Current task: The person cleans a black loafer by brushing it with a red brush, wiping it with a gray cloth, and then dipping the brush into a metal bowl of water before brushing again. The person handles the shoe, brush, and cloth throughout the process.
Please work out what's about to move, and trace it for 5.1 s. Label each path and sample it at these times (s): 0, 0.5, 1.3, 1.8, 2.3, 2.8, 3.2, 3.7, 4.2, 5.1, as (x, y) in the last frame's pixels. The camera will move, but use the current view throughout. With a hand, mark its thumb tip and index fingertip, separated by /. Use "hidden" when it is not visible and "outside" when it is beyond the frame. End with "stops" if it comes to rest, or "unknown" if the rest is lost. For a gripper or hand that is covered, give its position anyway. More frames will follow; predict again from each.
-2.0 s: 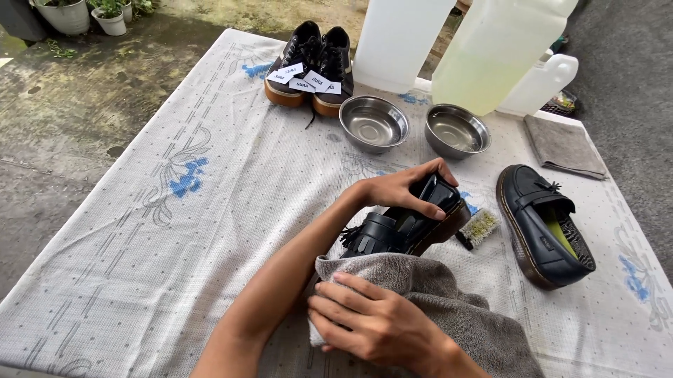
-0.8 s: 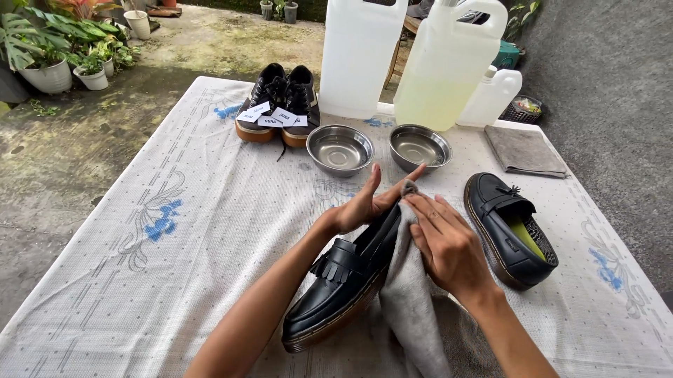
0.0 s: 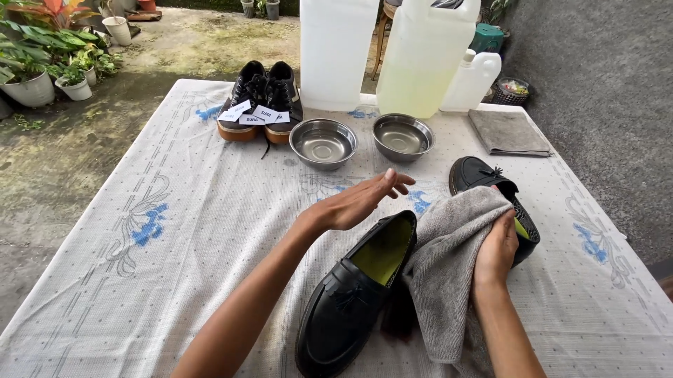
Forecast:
black tassel loafer: (355, 292) (350, 300) (335, 244) (323, 247) (326, 240) (319, 281) (307, 274) (300, 291) (299, 302) (292, 307)
gray wiping cloth: (450, 268) (431, 311) (387, 182) (369, 207) (421, 251) (385, 300) (356, 306) (367, 322) (460, 264) (411, 312)
left hand: (395, 167)/(412, 180) (387, 200)/(398, 202) (317, 151)/(353, 142) (285, 213)/(346, 166) (280, 295)/(329, 180) (306, 366)/(328, 233) (300, 216)/(318, 200) (317, 231)/(320, 198) (317, 224)/(323, 198) (318, 227)/(324, 195)
right hand: (511, 216)/(492, 207) (408, 235)/(405, 227) (410, 197)/(402, 161) (361, 244)/(380, 224) (471, 228)/(469, 211) (355, 316)/(348, 265) (335, 364)/(324, 321) outside/(343, 369) (516, 271)/(510, 202) (437, 339)/(380, 342)

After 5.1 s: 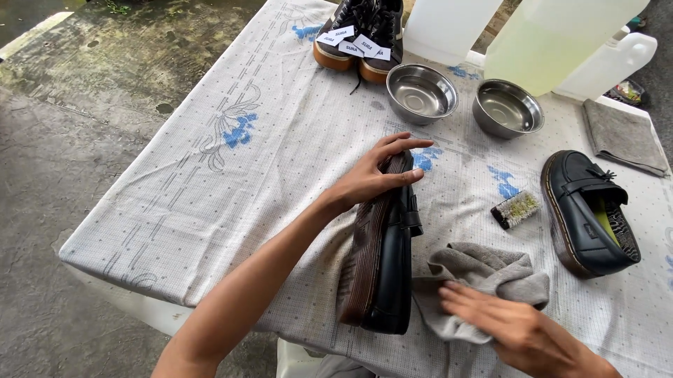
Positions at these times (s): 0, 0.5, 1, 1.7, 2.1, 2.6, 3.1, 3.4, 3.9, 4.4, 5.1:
black tassel loafer: (383, 244) (381, 227) (383, 238) (375, 250) (382, 246) (376, 243) (378, 241) (374, 240) (377, 231) (379, 237) (380, 230)
gray wiping cloth: (484, 286) (453, 291) (474, 300) (468, 265) (487, 240) (467, 249) (474, 231) (462, 249) (462, 268) (477, 267) (461, 285)
left hand: (419, 176)/(430, 145) (426, 178)/(435, 147) (428, 178)/(438, 148) (415, 156)/(434, 148) (415, 158)/(432, 140) (404, 152)/(399, 104) (404, 155)/(399, 107) (397, 152)/(394, 107) stops
right hand: (502, 319)/(445, 303) outside/(370, 300) (385, 328)/(381, 288) (398, 246)/(397, 208) (553, 191)/(512, 185) (414, 208)/(396, 178) (526, 178)/(486, 179) (440, 169)/(417, 161) (402, 314)/(377, 282) (528, 264)/(511, 300) (378, 361)/(370, 312)

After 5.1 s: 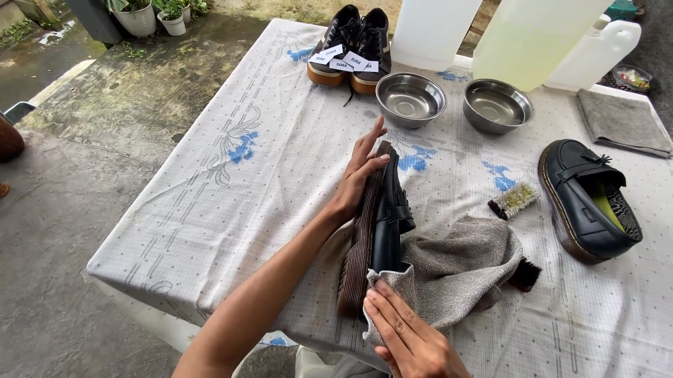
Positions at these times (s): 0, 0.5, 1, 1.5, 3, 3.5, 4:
black tassel loafer: (376, 229) (375, 236) (365, 226) (361, 221) (353, 206) (365, 211) (368, 221)
gray wiping cloth: (450, 271) (448, 299) (467, 315) (448, 328) (626, 239) (642, 291) (655, 330)
left hand: (383, 157)/(382, 117) (378, 156)/(378, 117) (354, 150)/(357, 119) (345, 149)/(348, 119) (333, 157)/(325, 120) (351, 171)/(342, 125) (356, 178)/(348, 127)
right hand: (375, 348)/(366, 303) outside/(362, 348) (452, 304)/(437, 254) (374, 369)/(369, 334) outside unknown

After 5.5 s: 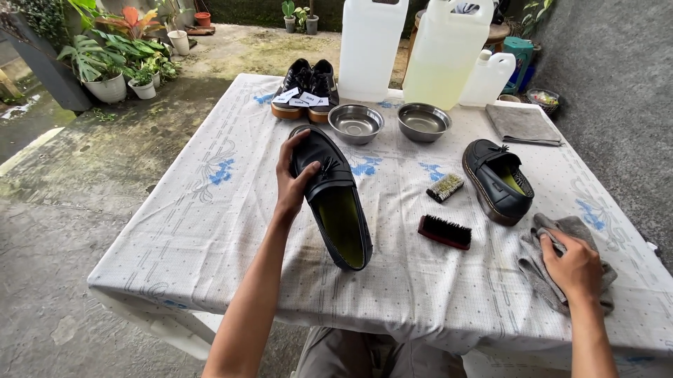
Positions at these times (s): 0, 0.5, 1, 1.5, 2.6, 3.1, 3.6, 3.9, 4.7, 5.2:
gray wiping cloth: (565, 265) (557, 251) stops
red brush with black bristles: (445, 232) (445, 232) (445, 227) (435, 223) (441, 204) (436, 205) (436, 205) (435, 205) (444, 202) (432, 206)
right hand: (543, 236)/(549, 230) (495, 244)/(498, 211) (446, 237)/(449, 221) (429, 236)/(440, 220) (438, 214)/(459, 183) (436, 216)/(453, 186) (436, 217)/(455, 184) (437, 219)/(455, 185) (446, 211)/(465, 179) (439, 217)/(457, 199)

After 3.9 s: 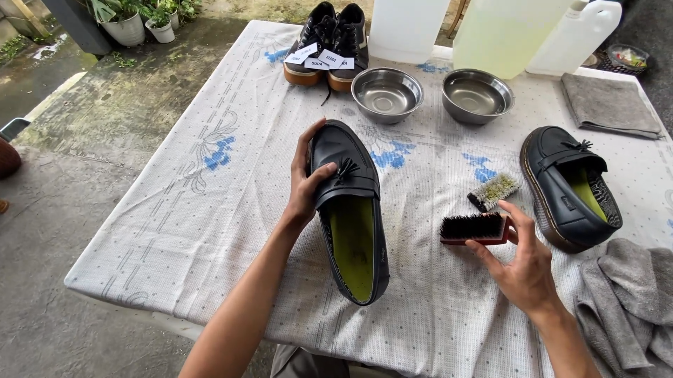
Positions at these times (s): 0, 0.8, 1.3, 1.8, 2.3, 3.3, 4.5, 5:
black tassel loafer: (348, 210) (347, 211) (349, 209) (350, 211) (350, 213) (365, 234) (383, 224) (378, 229)
left hand: (332, 166)/(323, 122) (330, 166)/(321, 119) (332, 164)/(324, 121) (333, 166)/(326, 124) (333, 167)/(326, 125) (364, 185)/(355, 139) unknown
right hand: (473, 247)/(506, 206) (488, 241)/(521, 201) (477, 246)/(506, 224) (431, 288)/(451, 226) (369, 371)/(384, 315) (401, 204)/(394, 169) (399, 169)/(396, 149) (395, 174)/(392, 154)

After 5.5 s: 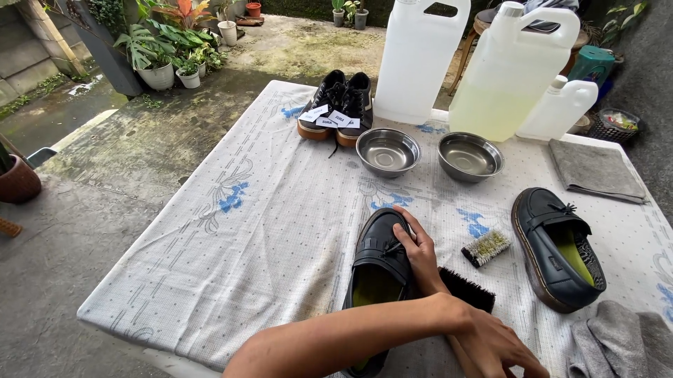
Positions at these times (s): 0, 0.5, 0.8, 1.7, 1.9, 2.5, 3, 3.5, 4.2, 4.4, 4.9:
black tassel loafer: (379, 277) (378, 277) (380, 276) (379, 282) (375, 291) (385, 274) (375, 267) (390, 243) (388, 214) stops
red brush with black bristles: (469, 291) (469, 291) (469, 291) (469, 291) (469, 291) (469, 291) (469, 289) (517, 225) (508, 178) (497, 167) (491, 143)
left hand: outside outside outside (502, 377)/(499, 369) (512, 322)/(516, 312) (388, 221)/(395, 197) (371, 209)/(376, 172) (384, 189)/(394, 149) (374, 163)/(392, 125) stops
right hand: (395, 226)/(392, 206) (396, 226)/(394, 207) (395, 226)/(393, 206) (396, 225)/(395, 207) (400, 229)/(400, 212) (423, 209)/(422, 183) (471, 309)/(476, 281) (535, 217)/(530, 184) (509, 186)/(512, 164) (505, 179)/(509, 152) (466, 148)/(501, 134)

